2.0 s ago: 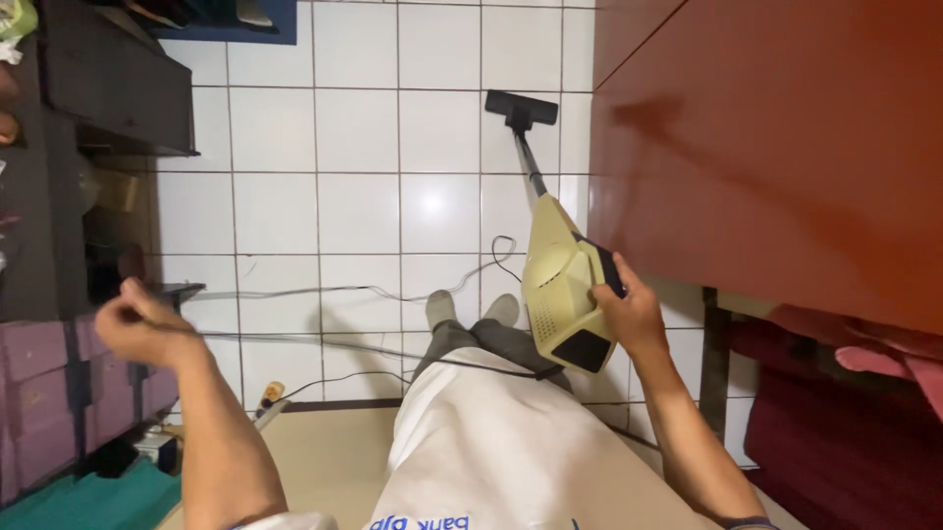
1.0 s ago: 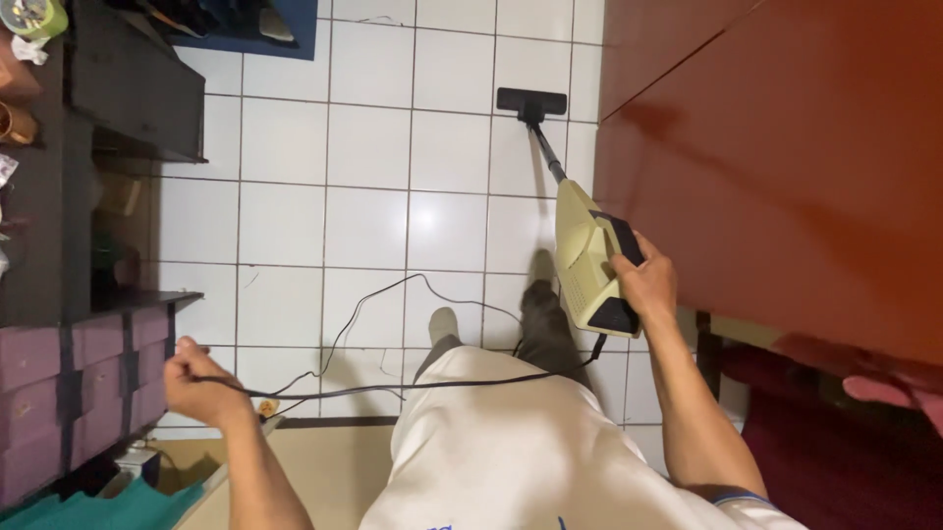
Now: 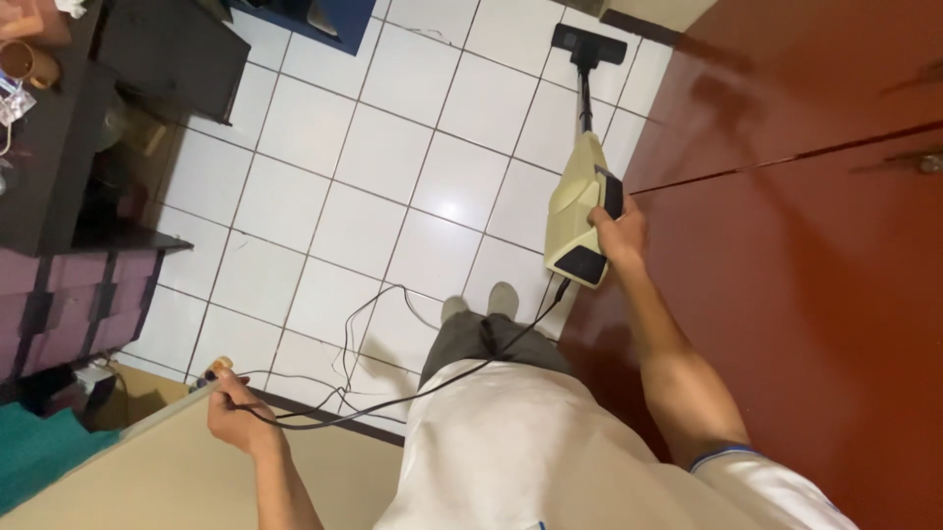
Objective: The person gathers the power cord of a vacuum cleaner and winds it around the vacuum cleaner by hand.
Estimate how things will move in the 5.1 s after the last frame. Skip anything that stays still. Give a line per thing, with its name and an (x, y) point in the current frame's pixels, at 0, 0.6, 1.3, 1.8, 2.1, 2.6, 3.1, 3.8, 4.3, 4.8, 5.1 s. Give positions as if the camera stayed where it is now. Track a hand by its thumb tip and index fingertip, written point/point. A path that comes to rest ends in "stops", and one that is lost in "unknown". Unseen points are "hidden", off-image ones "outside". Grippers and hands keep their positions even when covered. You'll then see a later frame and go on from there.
pale yellow stick vacuum cleaner: (581, 202) (531, 264) (426, 372) (425, 422) (433, 422) (456, 309) (474, 196) (530, 52) (509, 74) (404, 207) (380, 269)
black power cord: (240, 408) (190, 338) (310, 363) (435, 437) (443, 438) (464, 328) (465, 218) (514, 95) (490, 120) (392, 249) (370, 307)
left hand: (221, 369)/(245, 383) (221, 285)/(227, 301) (317, 352)/(331, 366) (450, 457)/(425, 467) (455, 457)/(437, 467) (477, 347)/(466, 364) (484, 219)/(475, 248) (538, 84)/(518, 129) (508, 112)/(496, 140) (404, 255)/(388, 274) (378, 329)/(362, 335)
right hand: (595, 213)/(606, 198) (543, 283)/(553, 269) (429, 406)/(477, 375) (416, 476)/(465, 440) (423, 476)/(469, 436) (451, 360)/(493, 328) (479, 224)/(517, 204) (538, 75)/(572, 58) (508, 99)/(548, 84) (409, 236)/(454, 218) (384, 304)/(434, 283)

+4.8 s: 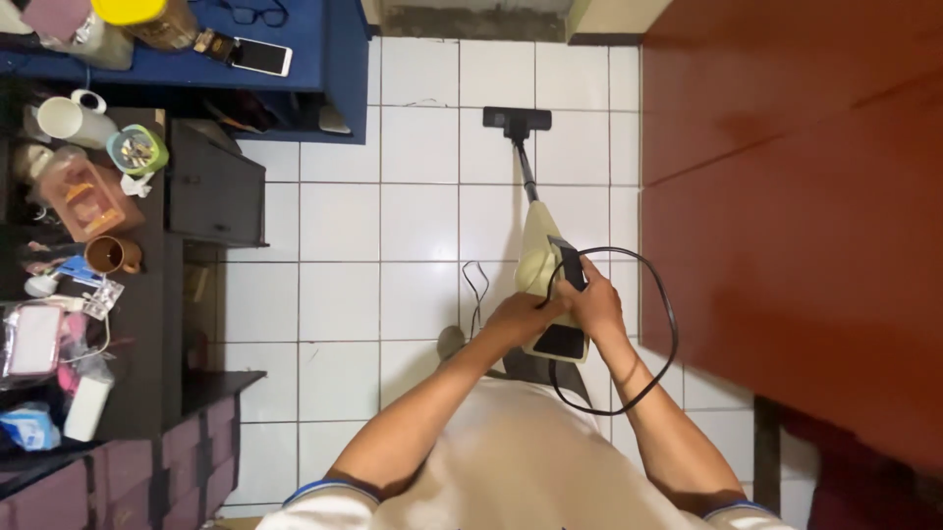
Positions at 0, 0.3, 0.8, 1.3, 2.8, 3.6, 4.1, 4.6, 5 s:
pale yellow stick vacuum cleaner: (541, 258) (543, 321) (565, 439) (573, 481) (506, 126) (458, 138) (411, 270) (411, 396) (406, 485)
black power cord: (547, 299) (550, 359) (576, 480) (594, 529) (514, 179) (458, 187) (417, 311) (419, 442) outside
left hand: (568, 300)/(546, 323) (574, 374)/(546, 387) (605, 508)/(571, 510) outside (537, 183)/(525, 181) (482, 193)/(478, 197) (439, 330)/(424, 333) (438, 473)/(435, 458) outside
right hand: (560, 281)/(584, 251) (566, 351)/(590, 316) (595, 473)/(613, 428) (615, 511)/(622, 465) (524, 145)/(530, 131) (478, 156)/(494, 140) (440, 285)/(455, 269) (445, 419)/(460, 381) (448, 512)/(453, 485)

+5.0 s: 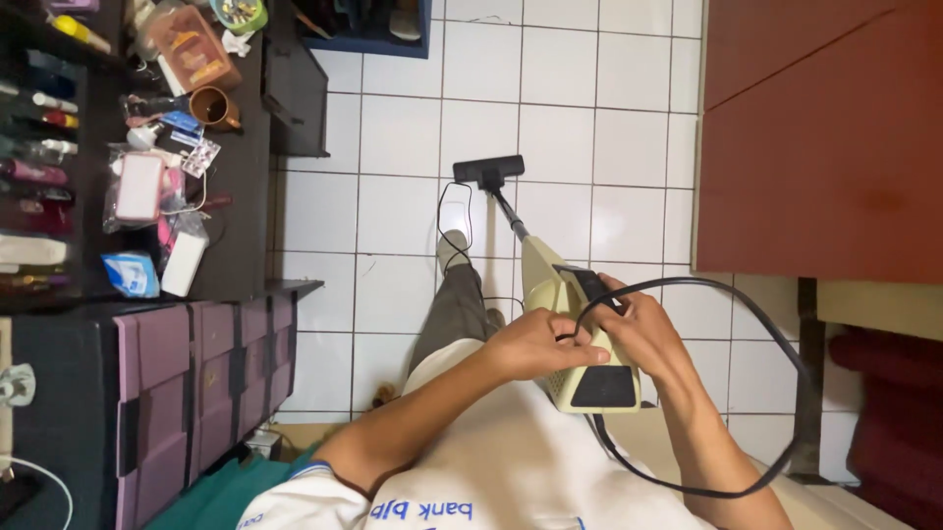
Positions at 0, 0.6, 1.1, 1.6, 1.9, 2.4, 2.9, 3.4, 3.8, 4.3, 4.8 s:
pale yellow stick vacuum cleaner: (550, 289) (520, 231) (484, 113) (472, 20) outside outside (474, 6) (454, 132) (455, 218) (452, 297) (404, 230)
black power cord: (569, 334) (538, 276) (497, 155) (479, 54) outside outside (483, 42) (469, 173) (480, 264) (480, 353) (424, 280)
left hand: (602, 361)/(582, 354) (566, 298)/(544, 294) (517, 169)/(493, 181) (499, 60)/(480, 82) outside/(480, 19) outside (508, 38)/(488, 53) (490, 180)/(475, 182) (501, 281)/(488, 274) (507, 375)/(486, 367) (442, 295)/(432, 285)
right hand: (596, 310)/(589, 301) (556, 255)/(566, 228) (508, 135)/(528, 118) (493, 26)/(506, 23) outside outside (501, 17)/(515, 15) (484, 144)/(498, 130) (492, 228)/(512, 209) (493, 309)/(506, 279) (437, 248)/(459, 221)

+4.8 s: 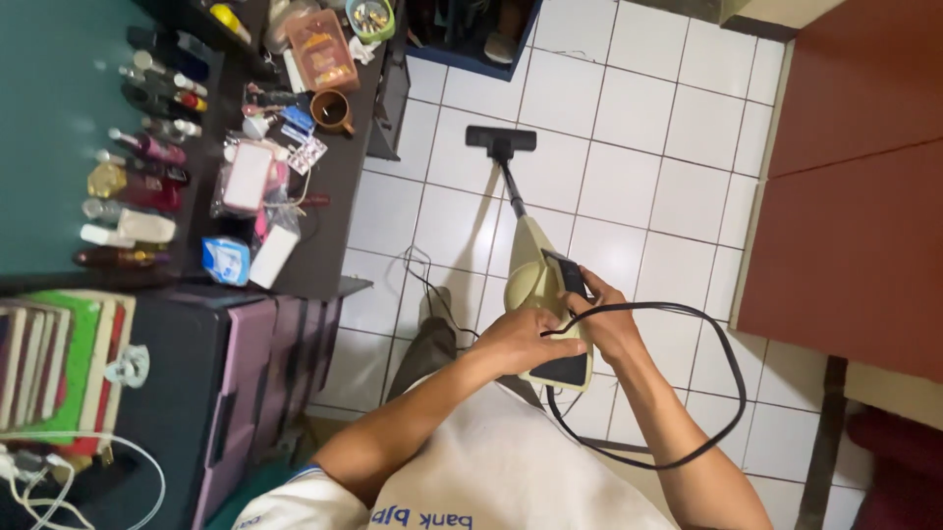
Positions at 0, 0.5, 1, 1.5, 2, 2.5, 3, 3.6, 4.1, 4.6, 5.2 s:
pale yellow stick vacuum cleaner: (533, 274) (498, 203) (486, 281) (491, 301) (462, 206) (490, 264) (559, 339) (587, 213) (677, 172) (698, 120) (783, 162)
black power cord: (556, 330) (513, 254) (506, 335) (513, 353) (479, 261) (521, 326) (617, 393) (660, 256) (791, 184) (778, 122) (889, 146)
left hand: (583, 353)/(554, 332) (533, 271)/(507, 258) (530, 357)/(510, 338) (535, 380)/(514, 361) (497, 276)/(475, 276) (540, 345)/(515, 320) (639, 420)/(600, 403) (689, 269)/(649, 265) (815, 202)/(776, 216) (819, 113)/(776, 132) outside/(886, 149)
right hand: (564, 297)/(579, 270) (524, 230)/(542, 208) (520, 304)/(536, 281) (522, 327)/(535, 294) (485, 233)/(505, 207) (524, 292)/(535, 261) (608, 355)/(608, 323) (646, 219)/(645, 196) (754, 164)/(744, 141) (749, 100)/(723, 81) (849, 126)/(811, 114)

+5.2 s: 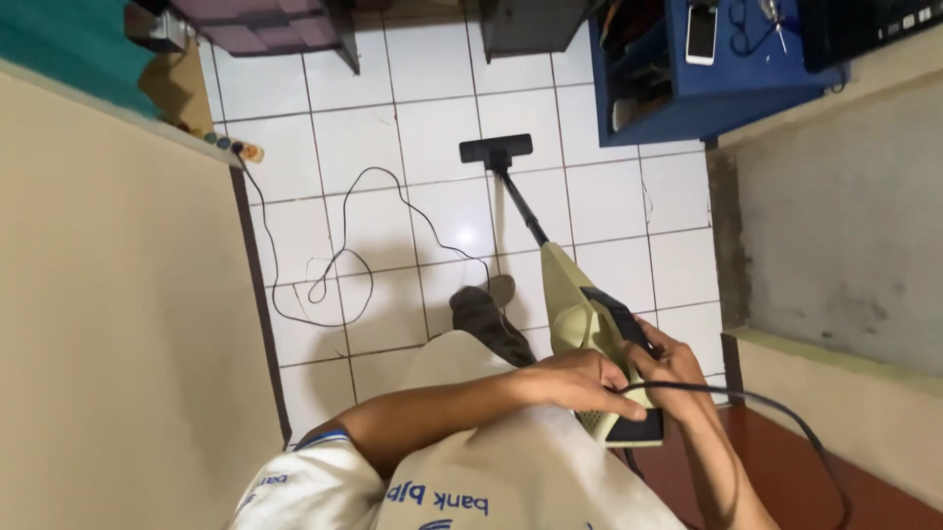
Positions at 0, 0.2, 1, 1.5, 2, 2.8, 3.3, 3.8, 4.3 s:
pale yellow stick vacuum cleaner: (575, 311) (567, 372) (558, 270) (575, 225) (558, 196) (479, 140) (442, 278) (459, 373) (460, 443)
black power cord: (620, 390) (614, 462) (592, 336) (622, 288) (609, 262) (496, 193) (451, 346) (78, 377) (332, 447)
left hand: (639, 424)/(620, 401) (627, 495)/(600, 471) (621, 355)/(588, 349) (650, 304)/(614, 298) (634, 274)/(596, 265) (524, 196)/(496, 184) (476, 357)/(474, 344) (88, 347)/(96, 351) (358, 475)/(347, 447)
right hand: (629, 350)/(633, 325) (618, 410)/(624, 380) (592, 291)/(599, 263) (614, 245)/(615, 221) (589, 215)/(593, 193) (498, 146)/(500, 136) (467, 295)/(481, 272) (478, 386)/(489, 358) (482, 444)/(486, 414)

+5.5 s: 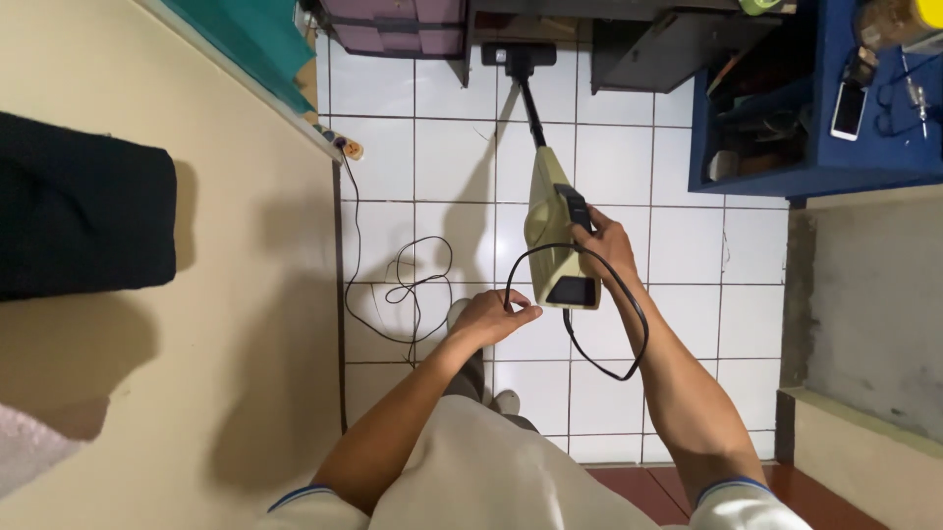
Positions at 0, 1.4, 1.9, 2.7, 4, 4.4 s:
pale yellow stick vacuum cleaner: (553, 218) (575, 464) (574, 475) (510, 259) (519, 456) (534, 528)
black power cord: (507, 302) (481, 422) (472, 421) (394, 332) (486, 438) (499, 500)
left hand: (540, 314)/(524, 314) (511, 438)/(496, 428) (500, 439)/(486, 428) (425, 344)/(415, 340) (515, 458)/(497, 459) outside/(511, 516)
right hand: (574, 230)/(587, 208) (605, 483)/(608, 450) (611, 489)/(611, 459) (532, 269)/(551, 248) (537, 487)/(543, 457) outside/(561, 525)

